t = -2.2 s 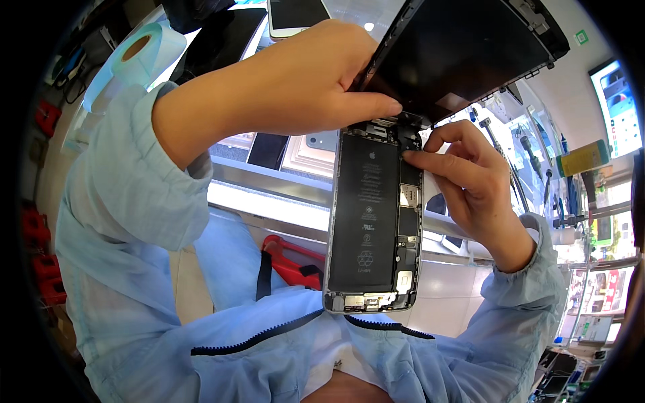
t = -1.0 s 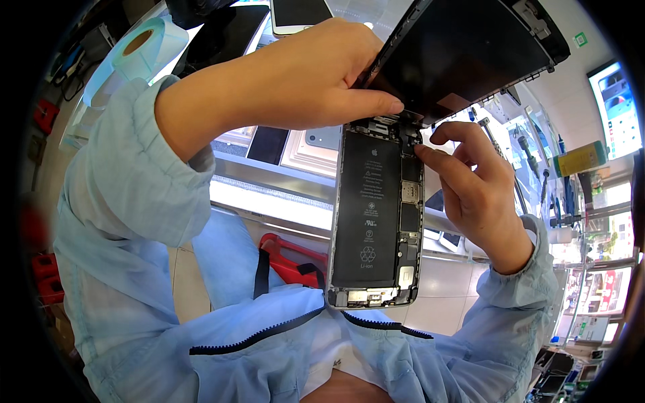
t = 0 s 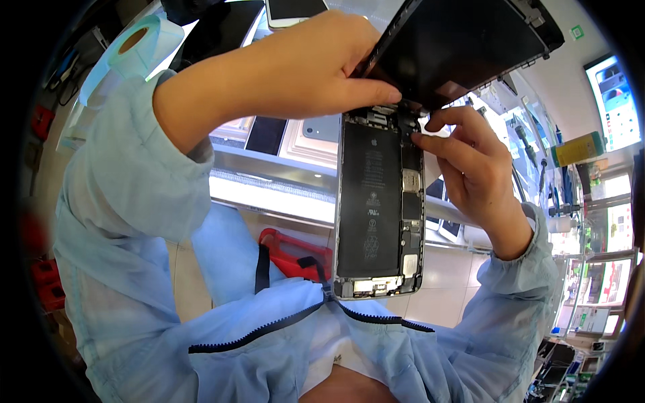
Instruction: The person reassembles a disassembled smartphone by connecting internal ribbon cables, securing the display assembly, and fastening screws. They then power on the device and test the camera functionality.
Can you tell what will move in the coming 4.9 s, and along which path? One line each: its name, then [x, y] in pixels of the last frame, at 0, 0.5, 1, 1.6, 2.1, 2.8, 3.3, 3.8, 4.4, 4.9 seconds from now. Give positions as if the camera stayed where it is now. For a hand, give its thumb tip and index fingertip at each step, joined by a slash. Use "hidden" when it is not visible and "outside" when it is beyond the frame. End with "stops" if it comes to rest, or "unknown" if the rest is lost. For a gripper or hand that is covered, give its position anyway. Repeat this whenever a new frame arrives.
black-screen iPhone: [381, 199] [378, 196] [380, 197] [387, 207] [394, 212] [394, 263] [338, 313] [319, 313] [313, 288] [333, 308]
left hand: [381, 100]/[368, 86] [378, 98]/[375, 84] [380, 98]/[371, 83] [388, 120]/[393, 107] [361, 195]/[390, 101] [437, 138]/[416, 110] [310, 339]/[314, 233] [290, 354]/[294, 248] [303, 304]/[303, 249] [311, 307]/[313, 293]
right hand: [444, 149]/[424, 139] [425, 237]/[426, 203] [393, 298]/[416, 223] [514, 203]/[564, 173] [428, 277]/[432, 265] [369, 308]/[409, 286] [337, 357]/[349, 329] [324, 357]/[329, 331] [362, 315]/[373, 293] [378, 317]/[388, 307]

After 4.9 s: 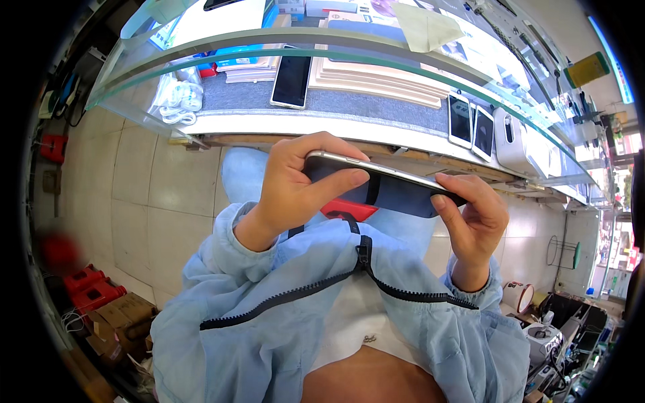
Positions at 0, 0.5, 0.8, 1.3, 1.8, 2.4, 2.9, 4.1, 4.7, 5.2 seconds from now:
black-screen iPhone: [383, 183] [384, 185] [383, 182] [373, 160] [334, 166] stops
left hand: [360, 180]/[361, 160] [359, 187]/[359, 168] [359, 179]/[357, 159] [313, 161]/[374, 111] [268, 116]/[362, 119] unknown
right hand: [432, 200]/[441, 178] [431, 200]/[443, 182] [427, 201]/[442, 175] [424, 172]/[419, 156] [374, 211]/[378, 183] [362, 232]/[373, 183] [361, 232]/[373, 183] [360, 234]/[371, 186] [365, 223]/[381, 182] [367, 208]/[393, 144]

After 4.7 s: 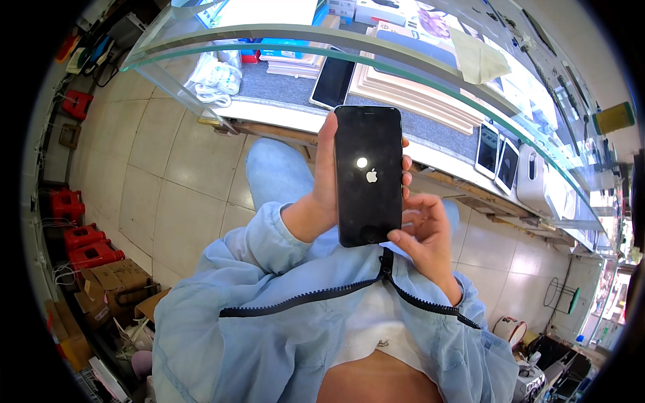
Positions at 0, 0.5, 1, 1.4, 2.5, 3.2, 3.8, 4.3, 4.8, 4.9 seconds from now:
black-screen iPhone: [370, 175] [371, 178] [431, 89] [469, 10] [473, 46] [481, 41] [470, 57] stops
left hand: [322, 112]/[405, 141] [318, 102]/[417, 142] outside/[488, 38] outside [469, 8]/[451, 9] outside [458, 23]/[459, 11] [458, 22]/[458, 10] [430, 81]/[477, 7] [425, 84]/[478, 8]
right hand: [387, 235]/[408, 198] [394, 221]/[429, 164] [470, 153]/[510, 78] [470, 90]/outside [474, 110]/[464, 70] [495, 152]/[498, 137] [495, 170]/[507, 161] [513, 35]/[511, 19] [509, 37]/[503, 12] [512, 43]/[504, 15]

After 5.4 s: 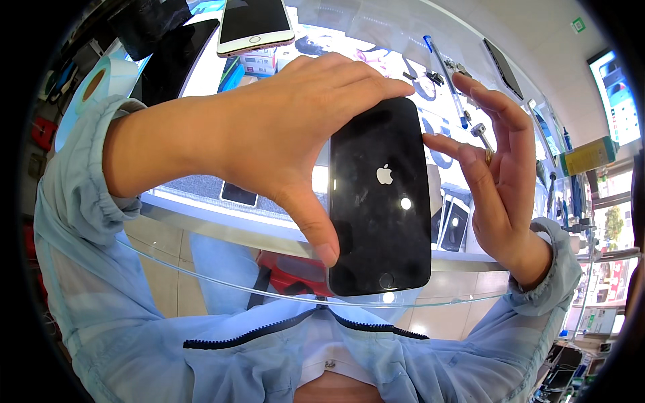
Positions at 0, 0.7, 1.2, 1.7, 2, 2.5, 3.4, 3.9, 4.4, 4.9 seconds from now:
right hand: [471, 146]/[480, 85] [435, 156]/[460, 86] [436, 147]/[444, 104] [438, 146]/[443, 114] [442, 146]/[448, 114] [438, 143]/[437, 122] [441, 163]/[437, 154] [441, 163]/[437, 152] [449, 141]/[448, 131] [446, 149]/[446, 152]

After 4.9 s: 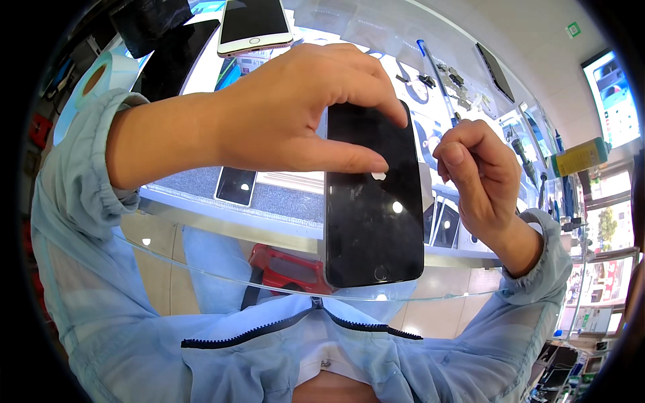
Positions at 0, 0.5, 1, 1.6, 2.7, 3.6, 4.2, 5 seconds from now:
black-screen iPhone: [375, 189] [374, 185] [379, 189] [408, 193] [427, 122] [408, 123] [414, 122] [419, 106]
left hand: [358, 163]/[393, 121] [314, 247]/[410, 125] [314, 246]/[414, 100] [344, 214]/[446, 81] [402, 58]/[441, 122] [365, 55]/[411, 122] [373, 43]/[425, 135] [377, 23]/[427, 119]
right hand: [439, 149]/[439, 152] [423, 174]/[414, 112] [462, 131]/[431, 94] [449, 110]/[413, 112] [486, 92]/[461, 80] [476, 84]/[457, 70] [493, 92]/[463, 75] [492, 92]/[449, 73]

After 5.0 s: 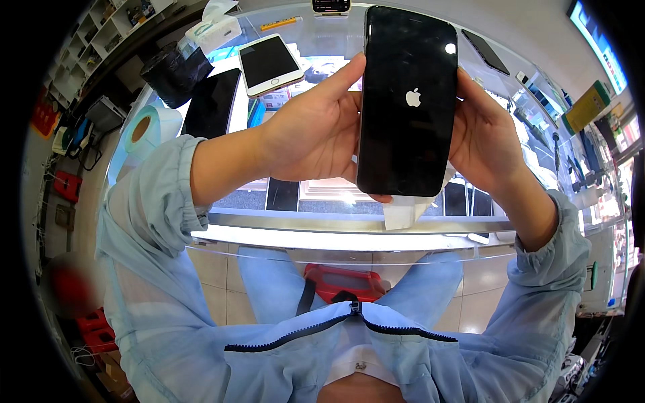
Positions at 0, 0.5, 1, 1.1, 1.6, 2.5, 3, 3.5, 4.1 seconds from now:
black-screen iPhone: [408, 103] [407, 104] [409, 105] [410, 105] [411, 107] [409, 109] [409, 109] [397, 83] [397, 88]
left hand: [356, 49]/[419, 111] [357, 47]/[418, 113] [361, 48]/[420, 111] [362, 49]/[419, 113] [407, 135]/[421, 127] [401, 128]/[412, 131] [399, 127]/[413, 123] [401, 137]/[405, 98] [396, 146]/[414, 112]
right hand: [465, 72]/[423, 69] [464, 72]/[423, 68] [465, 72]/[424, 68] [466, 72]/[423, 68] [469, 71]/[422, 70] [465, 73]/[422, 73] [467, 74]/[426, 71] [416, 166]/[427, 60] [413, 160]/[433, 58]

